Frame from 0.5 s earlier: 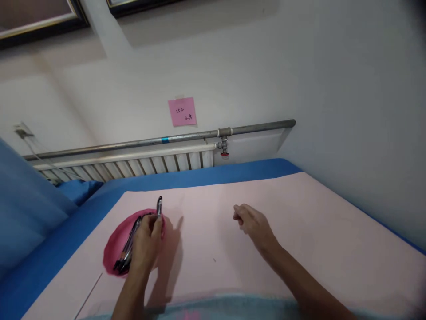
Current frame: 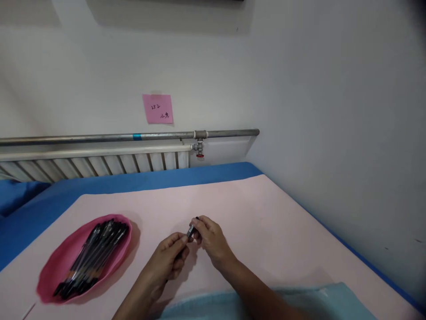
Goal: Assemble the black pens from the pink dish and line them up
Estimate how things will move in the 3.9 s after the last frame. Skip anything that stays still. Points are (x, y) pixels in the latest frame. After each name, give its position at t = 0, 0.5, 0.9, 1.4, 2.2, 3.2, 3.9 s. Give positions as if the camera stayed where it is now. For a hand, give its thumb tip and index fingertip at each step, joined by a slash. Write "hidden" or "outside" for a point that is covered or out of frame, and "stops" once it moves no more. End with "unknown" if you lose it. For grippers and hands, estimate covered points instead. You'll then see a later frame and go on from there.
black pen with clear barrel: (186, 241) (175, 245) (172, 236) (170, 243) stops
black and clear pen cap: (193, 228) (206, 225) (183, 252) (189, 254) (191, 261) (187, 245) (186, 246)
left hand: (188, 235)/(189, 244) (175, 228)/(175, 230) (165, 222)/(168, 223) (152, 221)/(155, 216) (149, 220)/(150, 216) stops
right hand: (192, 219)/(192, 230) (204, 219)/(203, 219) (178, 247)/(180, 252) (181, 252)/(180, 257) (175, 255)/(175, 256) (177, 255)/(178, 252) (176, 259)/(178, 254)

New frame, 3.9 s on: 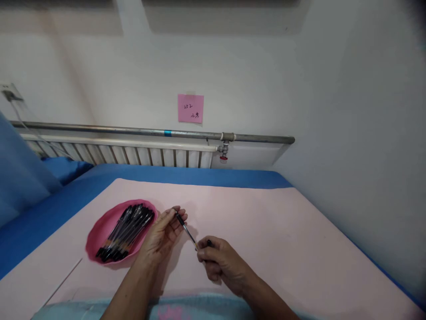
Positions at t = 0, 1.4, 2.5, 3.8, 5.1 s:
black pen with clear barrel: (193, 239) (192, 249) (168, 239) (170, 248) (165, 251)
black and clear pen cap: (210, 244) (213, 264) (205, 252) (199, 261) (186, 264)
thin black ink refill: hidden (157, 209) (175, 242) hidden hidden
left hand: (175, 212)/(178, 208) (161, 208)/(161, 212) (175, 235)/(169, 240) (165, 246)/(166, 247) (168, 245)/(165, 247)
right hand: (201, 254)/(202, 250) (206, 255)/(203, 259) (195, 254)/(194, 258) (195, 263)/(192, 263) (183, 263)/(183, 263)

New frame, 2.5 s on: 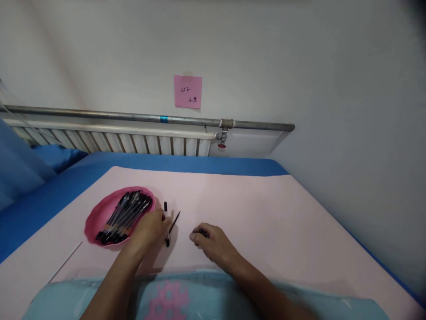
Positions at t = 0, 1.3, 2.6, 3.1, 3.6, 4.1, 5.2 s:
black pen with clear barrel: (166, 222) (169, 230) (164, 233) stops
black and clear pen cap: (202, 233) (196, 241) (184, 245) (176, 236) (172, 228) (169, 229) (167, 228)
small pen tip cone: (167, 242) (167, 242) (175, 247) (170, 246) (165, 245) stops
left hand: (173, 219)/(167, 223) (164, 229)/(164, 230) (166, 228)/(164, 230) (167, 229)/(164, 230) (167, 228)/(165, 232) (164, 224)/(162, 232) (160, 228)/(159, 236)
right hand: (193, 235)/(192, 239) (193, 243)/(190, 244) (181, 244)/(181, 244) (171, 243)/(171, 236) (178, 235)/(174, 233) (175, 239)/(167, 232) (180, 239)/(170, 233)

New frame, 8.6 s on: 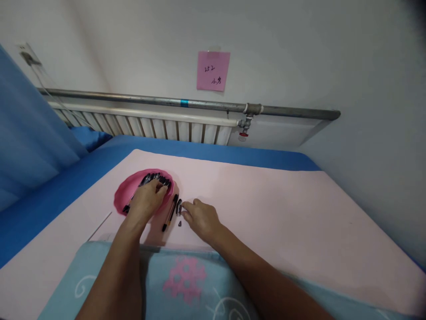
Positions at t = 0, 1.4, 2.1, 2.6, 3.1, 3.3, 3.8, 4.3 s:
black pen with clear barrel: hidden hidden hidden hidden (156, 182) (195, 193) (204, 200) (195, 193)
black and clear pen cap: hidden hidden hidden hidden (164, 168) (206, 181) (229, 181) (205, 200)
left hand: (165, 185)/(164, 189) (157, 184)/(157, 186) (141, 185)/(141, 188) (148, 188)/(146, 191) (160, 181)/(158, 185) (200, 191)/(198, 193) (212, 195)/(208, 201) (195, 181)/(194, 183)
right hand: (185, 211)/(183, 208) (183, 224)/(183, 224) (184, 224)/(180, 222) (189, 219)/(185, 221) (192, 212)/(188, 214) (211, 183)/(203, 189) (230, 175)/(225, 181) (197, 201)/(198, 206)

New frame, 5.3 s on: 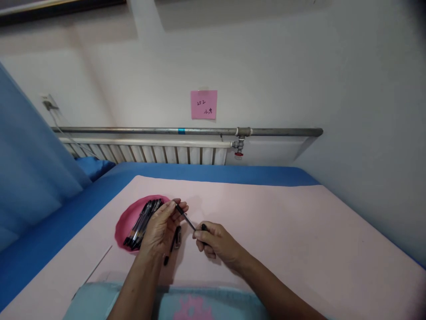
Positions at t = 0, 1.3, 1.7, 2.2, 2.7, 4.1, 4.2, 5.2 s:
black pen with clear barrel: (190, 224) (189, 223) (188, 225) (187, 228) (190, 225) (180, 248) stops
black and clear pen cap: (205, 228) (207, 241) (206, 243) (206, 232) hidden (197, 243) (200, 236) (197, 246)
thin black ink refill: hidden hidden hidden hidden hidden (175, 228) (179, 231) (187, 245)
left hand: (176, 202)/(178, 200) (171, 201)/(174, 198) (171, 201)/(174, 198) (167, 200)/(168, 197) (165, 202)/(166, 200) (161, 201)/(158, 203) (168, 203)/(165, 206) (179, 215)/(177, 223)
right hand: (195, 232)/(196, 238) (196, 233)/(197, 235) (196, 234)/(197, 236) (192, 239)/(197, 238) (196, 234)/(199, 235) (190, 244)/(189, 245) (192, 238)/(190, 243) (192, 248)/(192, 255)

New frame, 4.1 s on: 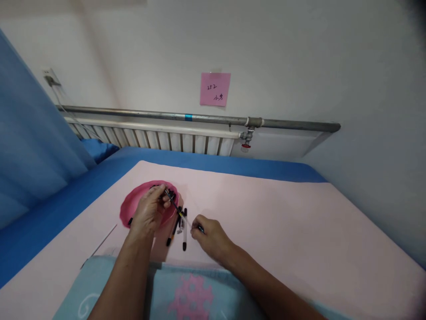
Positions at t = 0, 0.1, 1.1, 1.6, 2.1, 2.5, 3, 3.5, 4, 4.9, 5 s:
black and clear pen cap: (200, 228) (205, 222) (201, 231) (195, 242) (202, 231) (202, 224) (210, 216) (196, 210) (195, 233) (201, 225) (201, 219)
thin black ink refill: (180, 212) (184, 215) (190, 229) stops
left hand: (167, 186)/(165, 188) (174, 188)/(172, 191) (184, 201)/(182, 208) (183, 200)/(181, 207) (190, 202)/(187, 210) (201, 207)/(198, 220) (189, 208)/(186, 217) (186, 200)/(184, 206) (184, 201)/(183, 207) (183, 211)/(188, 217) (185, 213)/(192, 216)
right hand: (194, 229)/(193, 230) (196, 224)/(194, 228) (195, 232)/(196, 239) (195, 249)/(192, 248) (196, 233)/(193, 235) (197, 227)/(194, 226) (207, 219)/(203, 219) (195, 212)/(194, 213) (194, 232)/(191, 234) (203, 226)/(198, 223) (203, 221)/(199, 219)

